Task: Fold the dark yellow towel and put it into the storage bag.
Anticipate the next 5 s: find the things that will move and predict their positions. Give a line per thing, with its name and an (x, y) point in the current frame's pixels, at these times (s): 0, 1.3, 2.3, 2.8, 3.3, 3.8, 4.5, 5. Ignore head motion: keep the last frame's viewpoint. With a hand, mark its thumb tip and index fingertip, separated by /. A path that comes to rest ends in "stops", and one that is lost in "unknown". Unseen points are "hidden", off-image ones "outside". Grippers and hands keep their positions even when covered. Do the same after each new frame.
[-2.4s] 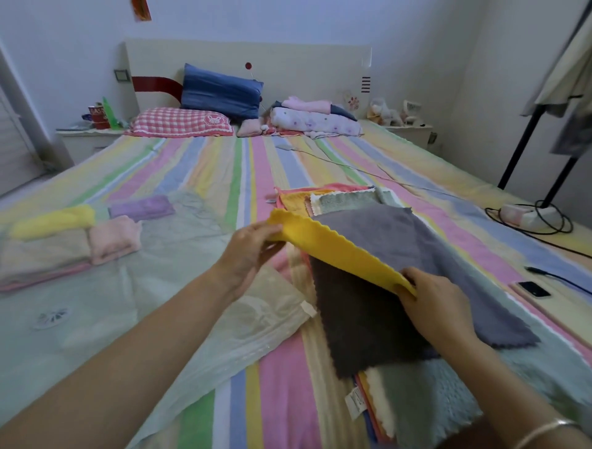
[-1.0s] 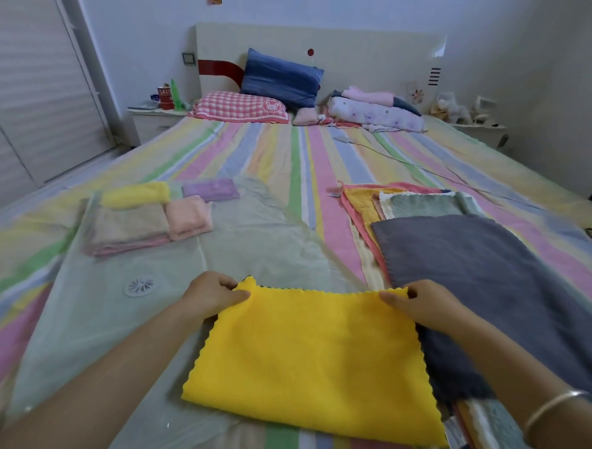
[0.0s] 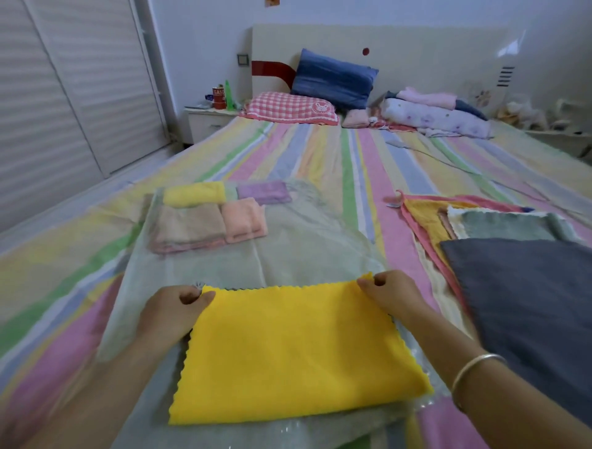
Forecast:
dark yellow towel with gray backing: (296, 352) (310, 337) (269, 349) (274, 346) (296, 374) (298, 369) (281, 375) (301, 374)
left hand: (212, 292)/(188, 311) (367, 373)/(339, 309) (255, 318)/(253, 309) (273, 346)/(277, 335) (279, 383)/(275, 362) (266, 334)/(247, 310) (253, 333)/(273, 314) (284, 434)/(271, 426)
right hand: (358, 277)/(384, 292) (407, 328)/(403, 323) (282, 347)/(273, 337) (309, 416)/(281, 372) (328, 334)/(332, 323) (326, 345)/(329, 317) (281, 431)/(292, 353) (315, 409)/(311, 368)

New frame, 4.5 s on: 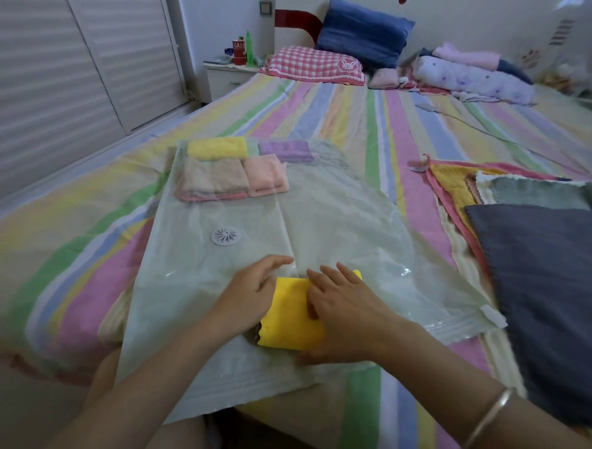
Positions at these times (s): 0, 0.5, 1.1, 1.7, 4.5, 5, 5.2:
dark yellow towel with gray backing: (301, 313) (320, 310) (389, 326) (345, 333) hidden hidden hidden
clear plastic storage bag: (278, 257) (278, 257) (280, 260) (281, 255) (283, 242) stops
left hand: (276, 275)/(295, 260) (304, 357)/(293, 349) (320, 369)/(311, 354) (302, 285)/(306, 297) (220, 162)/(228, 155) (220, 164)/(227, 162) (227, 153)/(229, 150)
right hand: (299, 357)/(311, 296) (331, 343)/(329, 309) (390, 356)/(399, 328) (326, 335)/(341, 330) unknown

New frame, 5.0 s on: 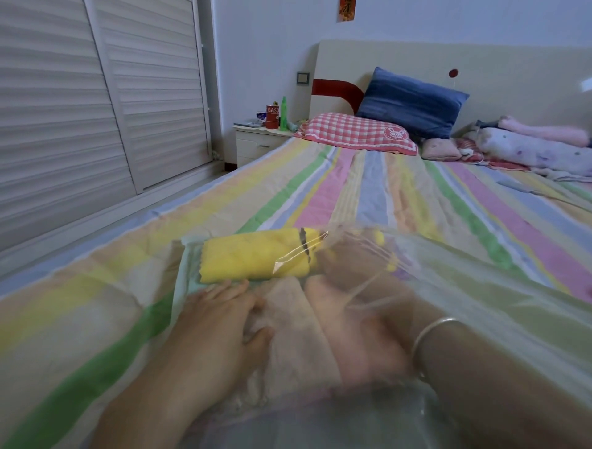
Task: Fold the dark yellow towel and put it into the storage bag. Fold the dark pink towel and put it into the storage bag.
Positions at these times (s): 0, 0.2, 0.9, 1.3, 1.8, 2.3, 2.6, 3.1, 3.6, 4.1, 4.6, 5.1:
left hand: (277, 330)/(278, 293) (301, 311)/(288, 274) outside unknown

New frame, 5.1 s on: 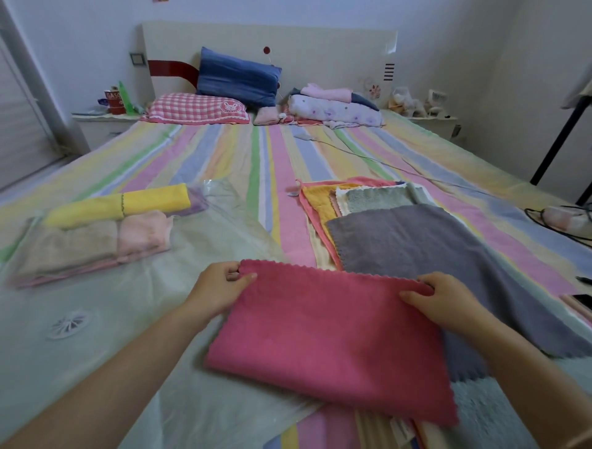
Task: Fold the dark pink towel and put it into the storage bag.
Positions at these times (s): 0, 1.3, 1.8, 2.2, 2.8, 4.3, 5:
dark pink towel with gray backing: (333, 335) (240, 315) (241, 328) (244, 323) (236, 350) (256, 345) (246, 359)
left hand: (256, 274)/(259, 273) (98, 280)/(102, 277) (106, 294)/(98, 285) (224, 337)/(224, 294) (143, 313)/(171, 313) (167, 405)/(169, 377) (154, 355)/(137, 317)
right hand: (400, 291)/(415, 303) (263, 233)/(269, 239) (259, 252)/(273, 252) (279, 288)/(286, 298) (166, 316)/(171, 307) (249, 321)/(234, 316) (231, 347)/(244, 321)

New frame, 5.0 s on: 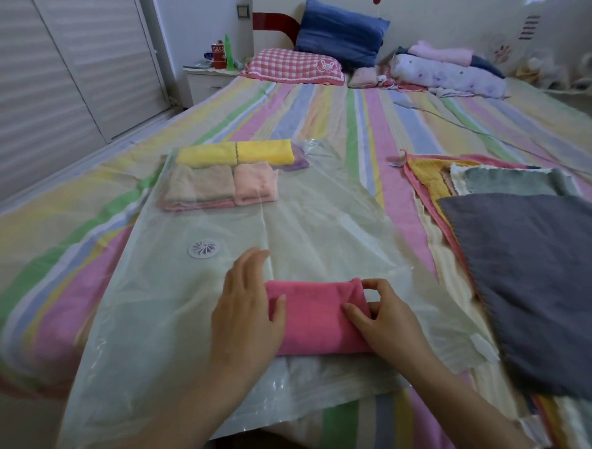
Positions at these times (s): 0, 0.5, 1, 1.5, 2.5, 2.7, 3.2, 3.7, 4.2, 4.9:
dark pink towel with gray backing: (316, 317) (309, 323) (315, 322) (385, 331) (318, 214) (308, 196) (283, 176) (289, 182) (283, 177) (292, 180)
clear plastic storage bag: (264, 267) (264, 267) (264, 267) (264, 267) (275, 271) (285, 253) (266, 235) stops
left hand: (281, 290)/(271, 254) (296, 298)/(314, 277) (309, 393)/(306, 379) (315, 405)/(311, 379) (294, 258)/(302, 275) (249, 169)/(266, 187) (251, 163)/(257, 162) (266, 183)/(266, 168) (264, 183)/(265, 167) (302, 189)/(313, 187)
right hand: (344, 301)/(356, 281) (306, 354)/(312, 316) (323, 359)/(329, 324) (384, 360)/(401, 338) unknown

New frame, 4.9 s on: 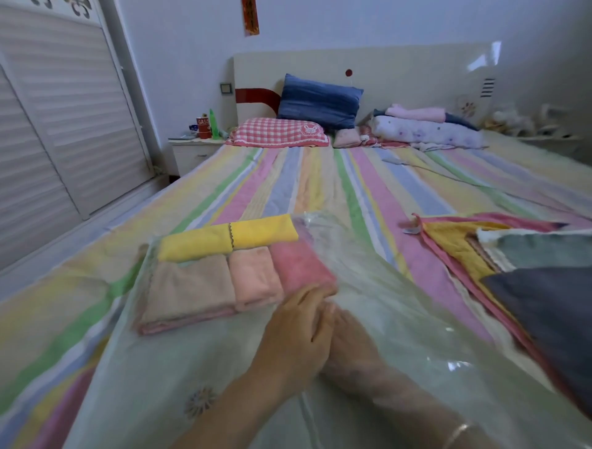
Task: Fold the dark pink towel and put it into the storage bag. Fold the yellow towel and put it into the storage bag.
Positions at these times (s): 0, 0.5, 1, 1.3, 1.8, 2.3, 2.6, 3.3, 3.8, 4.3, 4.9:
yellow towel with gray backing: (550, 319) (550, 319) outside outside outside (510, 406) outside (488, 432) (476, 424) (443, 406) (371, 393)
left hand: (332, 304)/(340, 291) outside outside outside outside (494, 413)/(502, 440) outside (447, 358)/(429, 366) (417, 349)/(408, 359) (392, 343)/(382, 347) outside/(395, 398)
right hand: (308, 330)/(314, 321) outside outside outside outside outside outside outside outside outside (498, 370)/(462, 333)

